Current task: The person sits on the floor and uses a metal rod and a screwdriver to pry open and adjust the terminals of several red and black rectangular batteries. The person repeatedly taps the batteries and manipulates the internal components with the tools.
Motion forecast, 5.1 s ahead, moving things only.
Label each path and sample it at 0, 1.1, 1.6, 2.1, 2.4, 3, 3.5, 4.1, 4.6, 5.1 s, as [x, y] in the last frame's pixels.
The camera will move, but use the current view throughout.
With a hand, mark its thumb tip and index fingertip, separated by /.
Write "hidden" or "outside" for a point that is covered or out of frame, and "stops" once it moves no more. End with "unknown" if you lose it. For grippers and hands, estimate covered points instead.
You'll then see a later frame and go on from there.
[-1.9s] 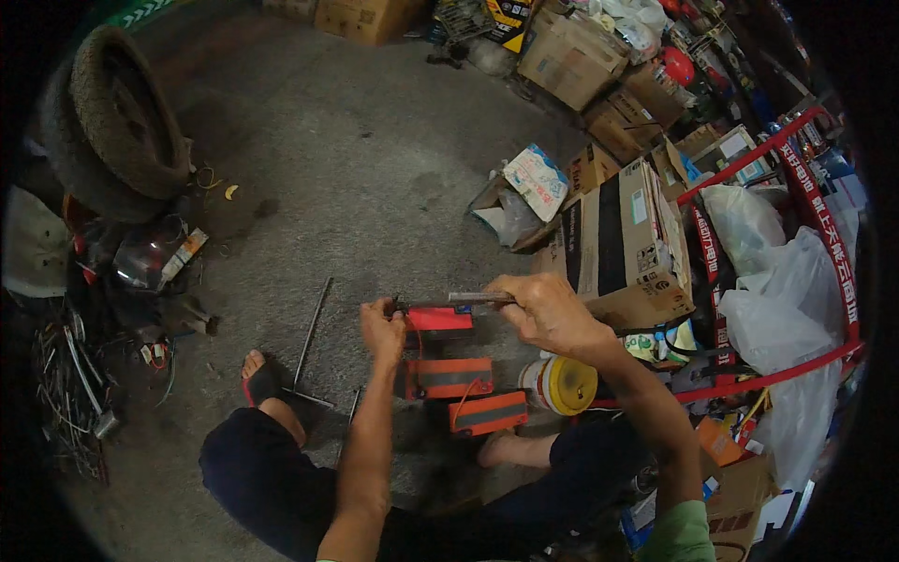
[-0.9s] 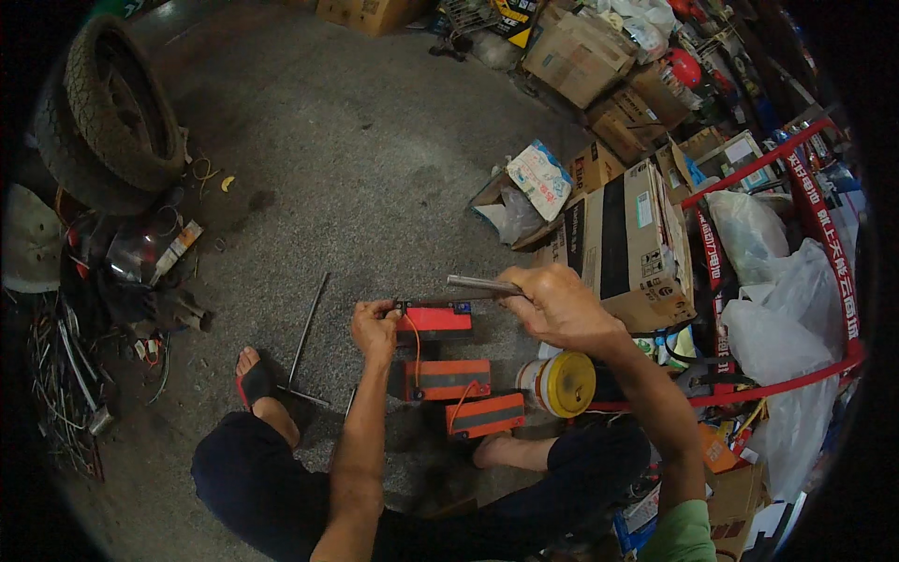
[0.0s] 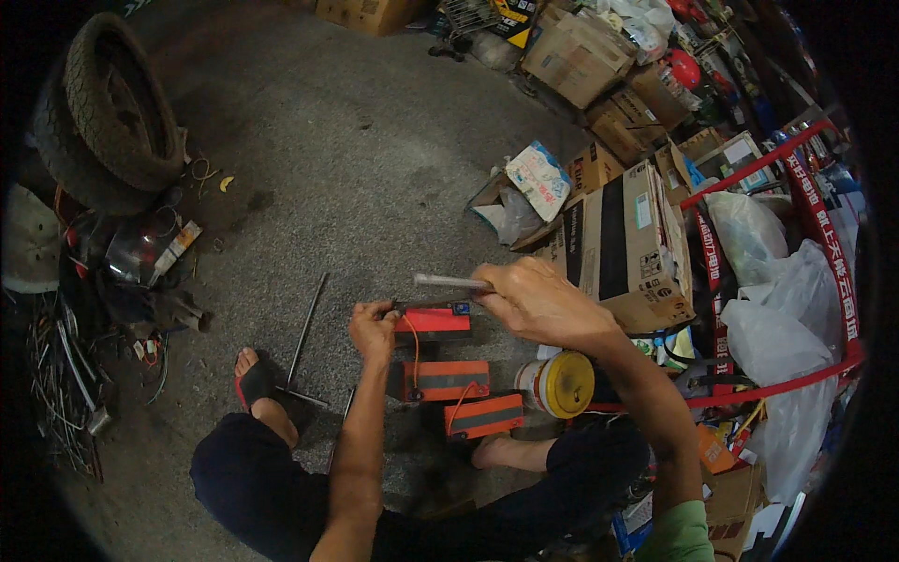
metal T-handle socket wrench: [468, 287] [475, 288] [490, 286] [462, 256] [494, 258] [486, 245] [487, 261] [499, 264] [487, 256] [484, 258]
left hand: [393, 315]/[387, 306] [394, 313]/[393, 301] [397, 312]/[397, 300] [400, 315]/[394, 299] [481, 284]/[478, 255] [460, 270]/[460, 260] [472, 275]/[474, 264] [471, 283]/[474, 271] [459, 280]/[460, 271] [459, 281]/[461, 274]
right hand: [480, 296]/[487, 289] [490, 292]/[490, 282] [501, 279]/[505, 277] [450, 223]/[449, 249] [482, 221]/[464, 258] [514, 228]/[527, 229] [506, 265]/[497, 236] [515, 277]/[505, 253] [501, 247]/[516, 245] [503, 264]/[495, 239]

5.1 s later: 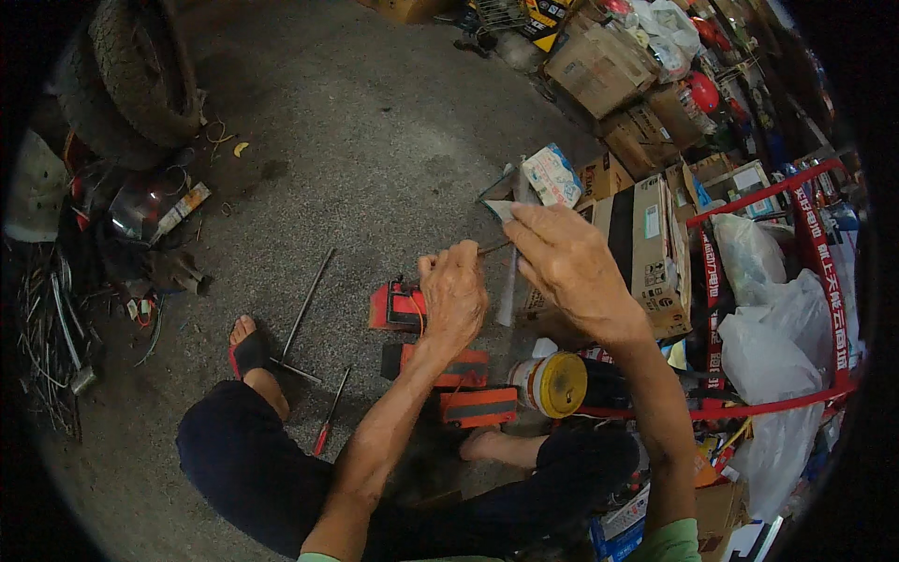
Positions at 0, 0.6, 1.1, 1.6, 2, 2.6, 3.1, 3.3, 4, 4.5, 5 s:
metal T-handle socket wrench: [503, 244] [492, 251] [478, 259] [475, 256] [475, 253] [466, 271] [466, 276] [465, 276] [463, 275] stops
left hand: [474, 266]/[476, 259] [455, 269]/[449, 265] [432, 339]/[421, 310] [426, 341]/[417, 308] [423, 340]/[416, 306] [412, 341]/[415, 306] stops
right hand: [524, 250]/[519, 225] [535, 253]/[509, 228] [506, 259]/[495, 240] [484, 253]/[494, 249] [487, 258]/[489, 248] [480, 250]/[480, 240] [477, 249]/[479, 243] [476, 249]/[480, 243] [476, 243]/[478, 237] [478, 246]/[479, 241] [470, 242]/[474, 236]

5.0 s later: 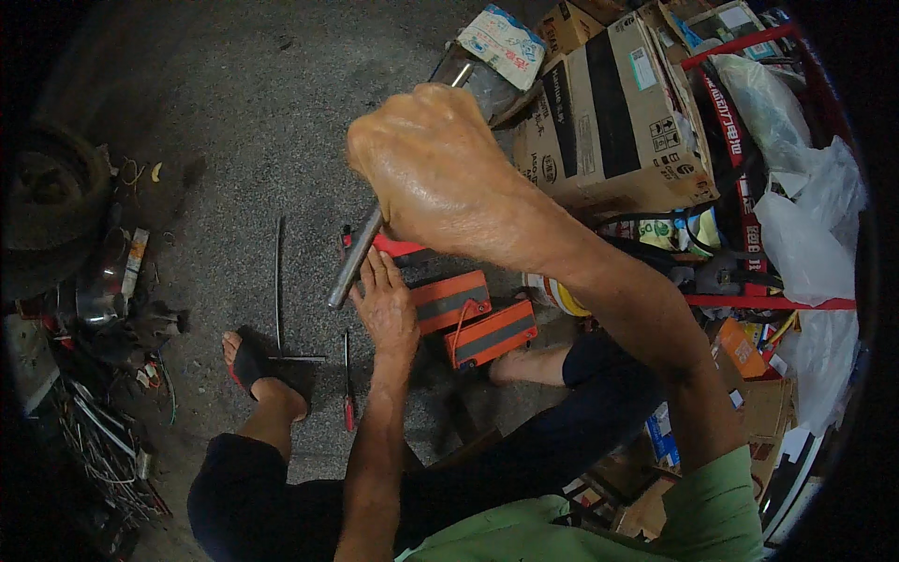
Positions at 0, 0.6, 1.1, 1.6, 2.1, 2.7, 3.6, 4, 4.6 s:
metal T-handle socket wrench: [372, 228] [370, 228] [371, 230] [358, 215] [564, 347] [536, 374] [497, 400] [508, 396] [504, 392]
left hand: [393, 284]/[380, 253] [394, 285]/[380, 252] [396, 286]/[381, 251] [393, 288]/[379, 253] [349, 302]/[330, 286] [405, 331]/[387, 307] [404, 333]/[383, 308] [413, 335]/[381, 306] [406, 338]/[405, 326]
right hand: [375, 180]/[379, 169] [375, 183]/[376, 173] [386, 187]/[387, 182] [380, 181]/[378, 174] [557, 320]/[575, 298] [558, 401]/[554, 383] [524, 412]/[517, 405] [538, 416]/[531, 403] [538, 416]/[526, 402]

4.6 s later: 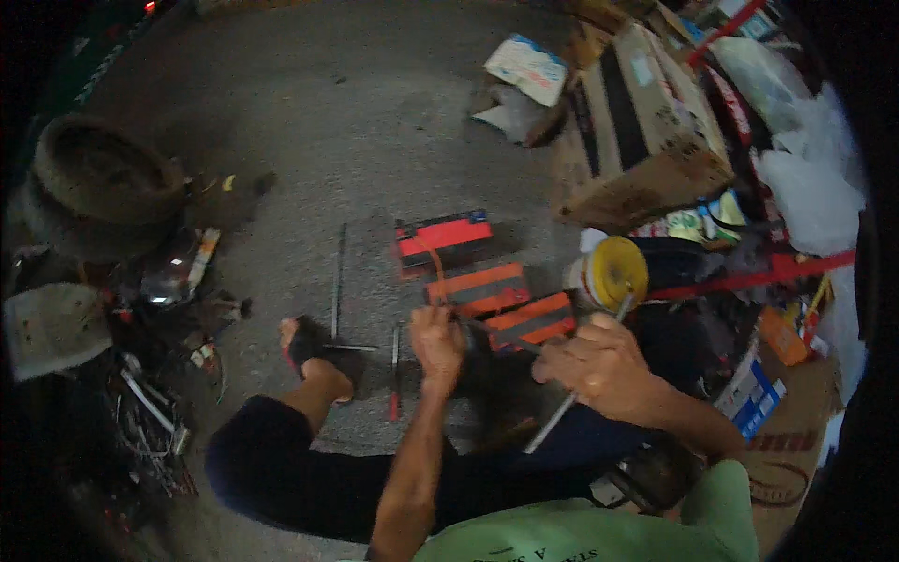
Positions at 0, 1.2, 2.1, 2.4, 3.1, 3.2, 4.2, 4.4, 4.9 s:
metal T-handle socket wrench: [528, 347] [521, 331] [534, 322] [543, 327] [528, 333] [529, 328] [528, 332] [517, 333] [506, 324]
right hand: [561, 375]/[548, 357] [559, 368]/[547, 340] [571, 352]/[556, 328] [586, 355]/[569, 338] [558, 363]/[541, 339] [560, 354]/[541, 329] [548, 372]/[545, 333] [549, 368]/[541, 343] [554, 361]/[535, 331]

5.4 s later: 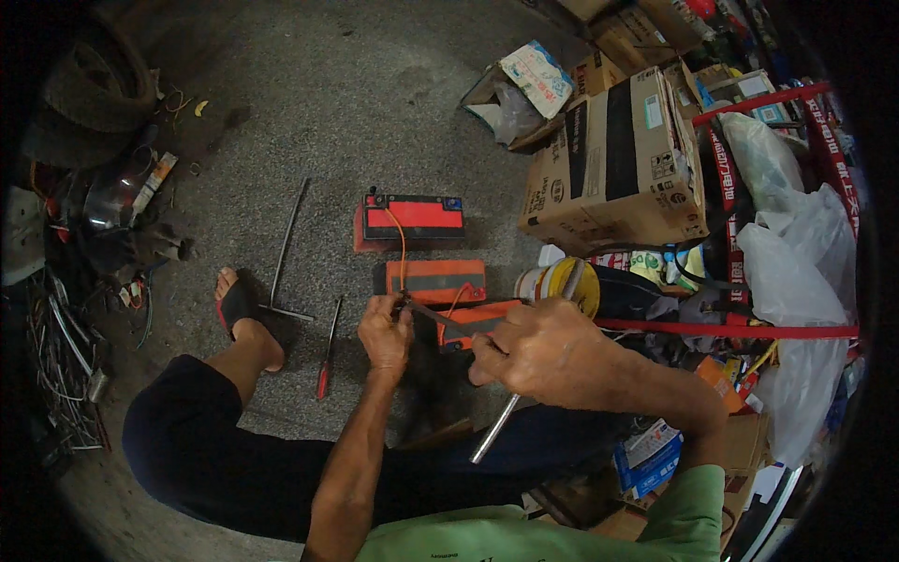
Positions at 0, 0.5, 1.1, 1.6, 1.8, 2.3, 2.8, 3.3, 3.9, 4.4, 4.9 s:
metal T-handle socket wrench: [469, 334] [496, 332] [496, 340] [469, 334] [472, 365] [462, 319] [461, 315] [495, 348] [577, 272] [561, 308] [552, 318]
left hand: [405, 310]/[400, 294] [403, 307]/[397, 299] [402, 306]/[396, 298] [402, 307]/[394, 298] [402, 306]/[395, 298] [400, 307]/[397, 298] [400, 308]/[397, 298] [397, 304]/[387, 294] [377, 348]/[382, 313] [391, 435]/[400, 421] [408, 409]/[407, 400]
right hand: [509, 363]/[494, 346] [544, 372]/[516, 335] [538, 378]/[511, 344] [502, 363]/[491, 348] [489, 350]/[485, 333] [494, 347]/[487, 335] [496, 352]/[486, 324] [498, 334]/[510, 325] [594, 280]/[591, 265] [577, 317]/[570, 312] [563, 321]/[565, 317]

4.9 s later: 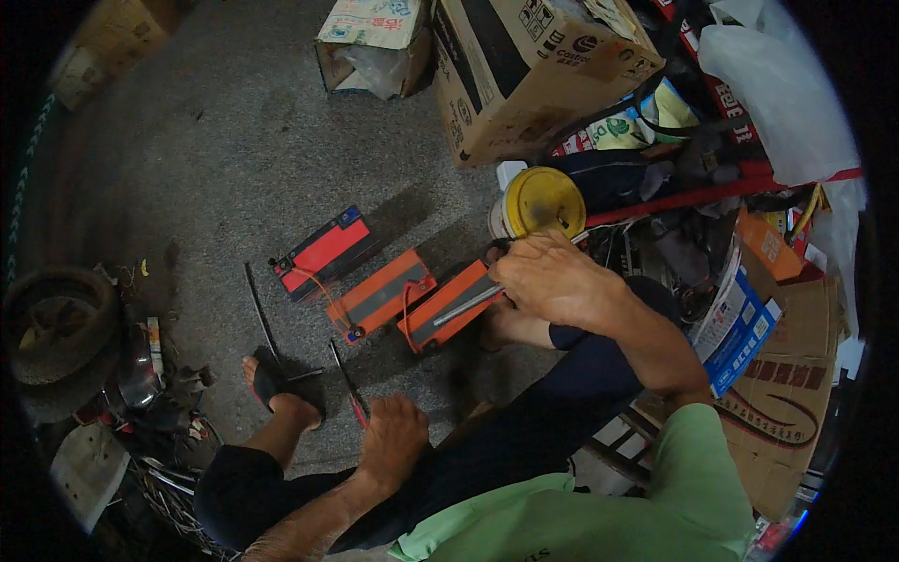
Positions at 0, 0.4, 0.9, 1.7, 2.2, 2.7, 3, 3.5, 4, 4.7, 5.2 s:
metal T-handle socket wrench: [490, 292] [490, 285] [522, 220] [523, 228] [509, 233] [503, 238] [500, 239] [498, 238] [503, 228] [515, 216] [510, 216]
left hand: [408, 429]/[407, 419] [406, 430]/[404, 417] [399, 435]/[402, 419] [401, 432]/[402, 421] [406, 433]/[404, 421] [404, 431]/[401, 421] [400, 433]/[399, 420] [404, 431]/[401, 419] [510, 390]/[504, 381] [516, 317]/[493, 312] [521, 321]/[519, 315]
right hand: [507, 289]/[506, 284] [506, 284]/[512, 276] [541, 231]/[537, 213] [538, 235]/[531, 223] [531, 240]/[522, 228] [522, 242]/[513, 228] [519, 243]/[512, 231] [519, 242]/[512, 230] [522, 237]/[517, 223] [530, 230]/[527, 217] [525, 231]/[524, 217]

